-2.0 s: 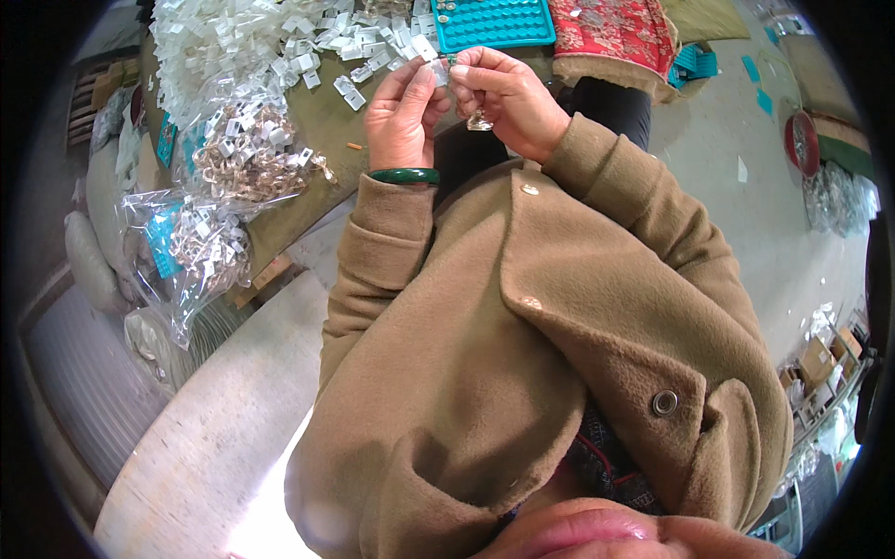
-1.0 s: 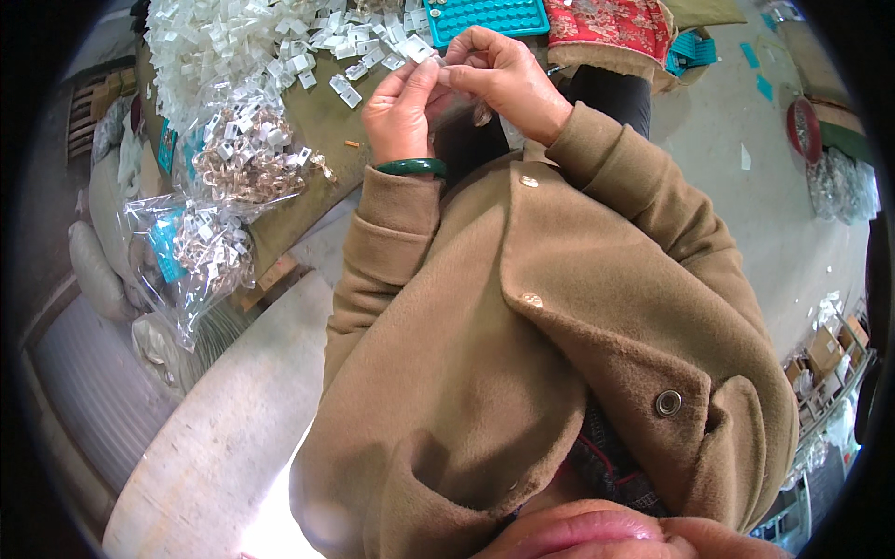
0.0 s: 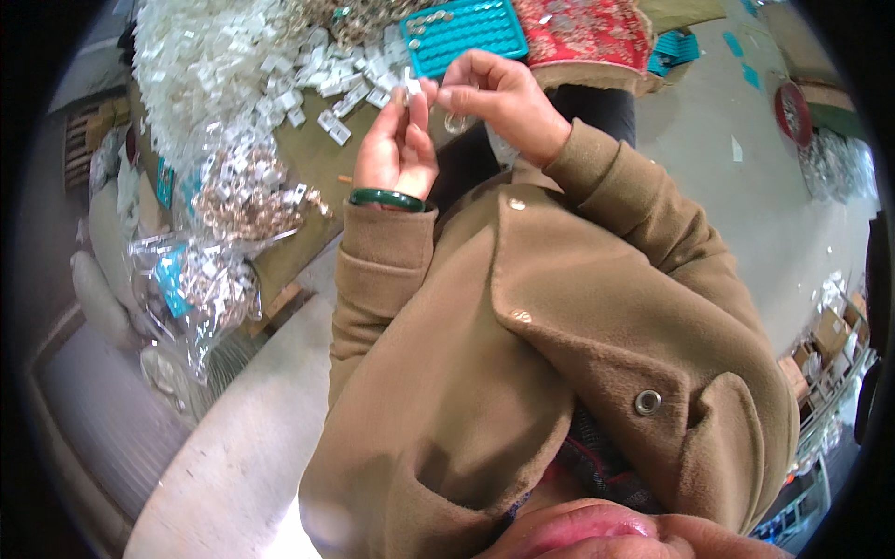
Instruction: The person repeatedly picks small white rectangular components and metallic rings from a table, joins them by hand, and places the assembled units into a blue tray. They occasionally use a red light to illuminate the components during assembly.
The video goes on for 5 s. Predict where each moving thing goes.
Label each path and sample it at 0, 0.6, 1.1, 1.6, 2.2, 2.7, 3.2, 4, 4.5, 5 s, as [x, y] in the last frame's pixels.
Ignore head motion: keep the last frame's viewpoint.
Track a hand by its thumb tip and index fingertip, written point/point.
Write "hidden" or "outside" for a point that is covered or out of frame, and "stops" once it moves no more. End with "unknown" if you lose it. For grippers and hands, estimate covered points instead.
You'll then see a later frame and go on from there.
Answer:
small white hinged plastic case: [411, 85] [451, 84] [430, 73] [419, 64] [421, 71] [408, 82] [414, 69] [428, 72] [447, 81] [444, 82]
metallic ring with small light attached: [456, 122] [496, 113] [471, 103] [458, 91] [452, 102] [447, 111] [451, 104] [462, 118] [478, 116] [482, 124]
left hand: [388, 91]/[408, 81] [455, 98]/[460, 90] [428, 92]/[438, 80] [417, 83]/[424, 71] [428, 95]/[427, 81] [398, 89]/[408, 86] [417, 89]/[422, 80] [424, 94]/[428, 79] [425, 95]/[433, 83] [423, 77]/[441, 76]
right hand: [445, 93]/[446, 87] [458, 15]/[458, 7] [449, 12]/[443, 3] [445, 30]/[448, 18] [442, 90]/[436, 79] [418, 44]/[413, 38] [428, 74]/[422, 61] [432, 74]/[427, 66] [443, 66]/[423, 76] [451, 104]/[426, 73]

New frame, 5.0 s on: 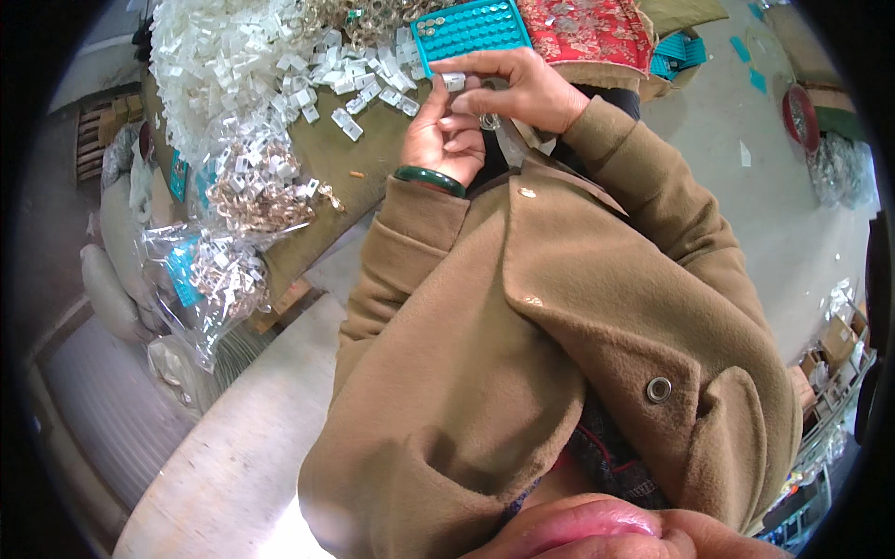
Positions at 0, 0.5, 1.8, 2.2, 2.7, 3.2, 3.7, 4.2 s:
small white hinged plastic case: [453, 81] [463, 62] [471, 61] [454, 61] [439, 49] [387, 17] [394, 66] [413, 91]
metallic ring with small light attached: [489, 122] [495, 107] hidden hidden hidden hidden [441, 96] [475, 154]
left hand: [433, 76]/[450, 76] [439, 71]/[454, 64] [449, 72]/[458, 68] [434, 72]/[445, 60] [424, 59]/[438, 59] [365, 29]/[384, 25] [383, 80]/[406, 66] [409, 96]/[410, 87]
right hand: [460, 102]/[435, 72] [470, 76]/[447, 53] [471, 63]/[448, 60] [454, 62]/[434, 62] [448, 45]/[422, 38] [463, 29]/[442, 22] outside [450, 127]/[445, 132]

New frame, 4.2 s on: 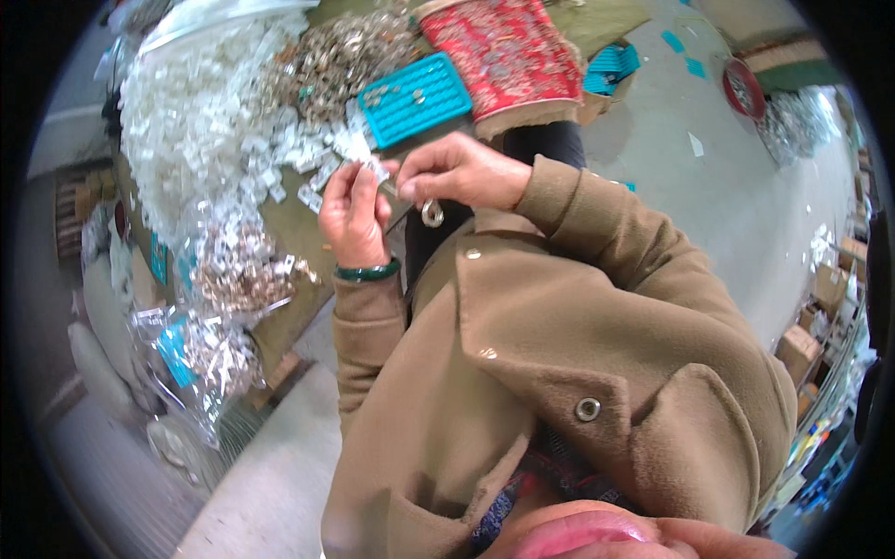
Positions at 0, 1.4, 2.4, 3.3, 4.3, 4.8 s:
small white hinged plastic case: [368, 164] [400, 88] [374, 138] [344, 191] [339, 207] [321, 206]
metallic ring with small light attached: [432, 214] [480, 103] hidden hidden hidden hidden
metallic ring with small light attached: hidden hidden hidden hidden [337, 181] [377, 206]
left hand: [365, 169]/[365, 159] [388, 100]/[398, 95] [361, 152]/[375, 138] [356, 191]/[358, 179] [315, 182]/[332, 167] [337, 179]/[344, 168]
right hand: [406, 193]/[402, 198] [460, 74]/[452, 77] outside [320, 95]/[323, 87] [343, 161]/[326, 166] [369, 171]/[361, 158]

